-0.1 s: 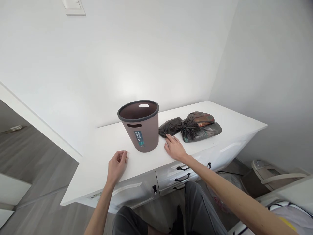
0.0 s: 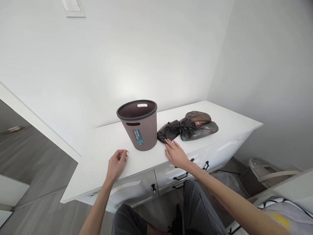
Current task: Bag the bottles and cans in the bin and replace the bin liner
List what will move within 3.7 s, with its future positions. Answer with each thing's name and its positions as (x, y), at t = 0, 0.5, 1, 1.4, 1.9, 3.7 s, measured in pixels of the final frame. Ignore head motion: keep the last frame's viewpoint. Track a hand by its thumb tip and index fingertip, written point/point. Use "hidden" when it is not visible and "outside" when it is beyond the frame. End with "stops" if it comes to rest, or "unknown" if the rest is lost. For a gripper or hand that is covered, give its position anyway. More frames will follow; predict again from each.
new black bin liner: (168, 131) (178, 170) (181, 192) (168, 186) (168, 190) hidden
left hand: (127, 151)/(127, 154) (146, 169)/(144, 162) (163, 174)/(161, 185) (140, 171)/(139, 183) unknown
right hand: (166, 149)/(162, 144) (200, 172)/(190, 169) (206, 174)/(197, 160) (193, 177)/(183, 169) (190, 175)/(183, 174) (136, 150)/(156, 168)

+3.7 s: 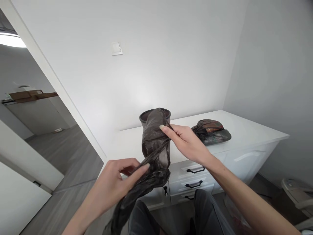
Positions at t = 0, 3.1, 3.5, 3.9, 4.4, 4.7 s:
new black bin liner: (154, 160) (144, 137) (149, 132) (154, 118) (155, 120) (154, 127)
left hand: (149, 167)/(140, 181) (97, 117)/(93, 113) (142, 121)/(147, 117) (140, 106)/(141, 109) (138, 121)/(136, 124) (139, 130)/(135, 132)
right hand: (161, 125)/(169, 141) (150, 123)/(151, 122) (150, 109)/(150, 111) (160, 99)/(161, 106) (174, 115)/(173, 114) (175, 138)/(171, 138)

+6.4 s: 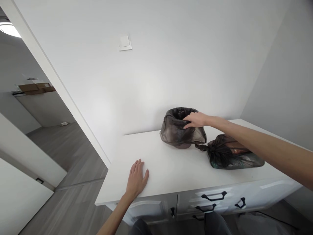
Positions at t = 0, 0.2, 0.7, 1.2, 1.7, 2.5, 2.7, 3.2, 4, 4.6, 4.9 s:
mauve plastic waste bin: (182, 129) (194, 126) (201, 125) stops
new black bin liner: (182, 127) (194, 124) (203, 123) stops
used black rubbish bag: (233, 153) (233, 153) (233, 153) (233, 153) (233, 153) (233, 153) (233, 153) (233, 153) (233, 153) (233, 156) (200, 162)
right hand: (182, 129)/(186, 126) (195, 123)/(197, 121) (189, 154)/(185, 151) (188, 159)/(191, 166) (188, 160)/(191, 167) (188, 159)/(192, 166) (189, 159)/(192, 167) (192, 158)/(194, 166) (202, 154)/(200, 156) (218, 156)/(212, 151) (198, 168)/(190, 163)

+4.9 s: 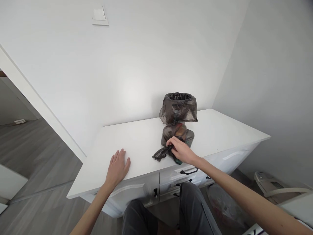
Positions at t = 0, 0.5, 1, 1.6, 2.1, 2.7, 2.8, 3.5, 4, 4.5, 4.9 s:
used black rubbish bag: (176, 140) (166, 143) (174, 143) (169, 141) (171, 143) (168, 148) (169, 150) (169, 153) (167, 155) (166, 155) (164, 150)
orange soda can: hidden hidden hidden hidden hidden hidden hidden hidden (159, 148) (157, 154) (156, 156)
left hand: (128, 159)/(126, 153) (148, 156)/(152, 151) (166, 144)/(165, 145) (145, 135)/(144, 137) (160, 145)/(160, 141) (142, 137)/(140, 140) (146, 139)/(149, 150) (164, 157)/(165, 152) (158, 153)/(154, 147) (160, 154)/(156, 149) (154, 162)/(155, 151)
right hand: (175, 148)/(168, 145) (172, 163)/(172, 157) (175, 159)/(176, 159) (184, 161)/(184, 161) (173, 164)/(170, 161) (180, 183)/(169, 177) (176, 178)/(165, 170) (172, 150)/(171, 140) (176, 152)/(170, 143) (175, 151)/(173, 144) (176, 145)/(175, 142)

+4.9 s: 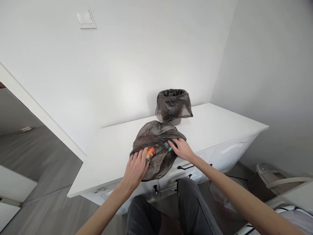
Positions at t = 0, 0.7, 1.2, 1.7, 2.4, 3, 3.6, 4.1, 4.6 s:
used black rubbish bag: (158, 148) (152, 148) (152, 149) (152, 150) (155, 149) (157, 140) (150, 144) (150, 144) (151, 148)
orange soda can: (149, 154) (121, 143) (106, 140) stops
orange soda can: hidden hidden hidden hidden hidden (145, 142) (99, 154) (97, 151) (97, 152)
left hand: (148, 160)/(148, 149) (127, 148)/(116, 137) (111, 139)/(98, 129) (111, 138)/(99, 129) (151, 159)/(151, 148) (145, 147)/(140, 139) (104, 151)/(95, 151) (101, 148)/(92, 154) (102, 163)/(93, 155)
right hand: (170, 142)/(169, 139) (172, 142)/(171, 141) (172, 142)/(172, 141) (172, 142)/(172, 141) (171, 142)/(171, 140) (171, 142)/(169, 136) (171, 144)/(168, 139) (171, 144)/(169, 139) (173, 149)/(170, 137)

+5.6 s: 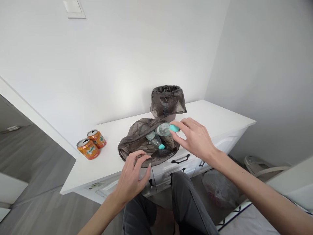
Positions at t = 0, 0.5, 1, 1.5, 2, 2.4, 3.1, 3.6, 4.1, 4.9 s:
used black rubbish bag: (147, 141) (147, 141) (147, 141) (147, 141) (147, 141) (147, 141) (147, 141) (147, 141) (145, 156) (148, 154)
clear bottle with teal cap: (166, 129) (120, 165) (68, 162) (73, 152) stops
clear bottle with teal cap: (155, 140) (155, 140) (155, 140) (157, 144) (156, 140) (148, 158) (47, 181) (55, 167) stops
left hand: (148, 166)/(151, 157) (130, 167)/(121, 154) (86, 160)/(68, 160) (90, 152)/(72, 152) (81, 161)/(48, 160) (136, 176)/(127, 156) (74, 172)/(62, 173) (75, 161)/(58, 163) (83, 184)/(46, 187) (125, 171)/(127, 169)
right hand: (174, 131)/(171, 126) (143, 170)/(131, 157) (168, 148)/(166, 147) (162, 150)/(164, 141) (160, 141)/(162, 136) (154, 149)/(156, 144) (153, 156)/(148, 148) (156, 157)/(150, 149) (165, 148)/(163, 137) (151, 162)/(151, 164)

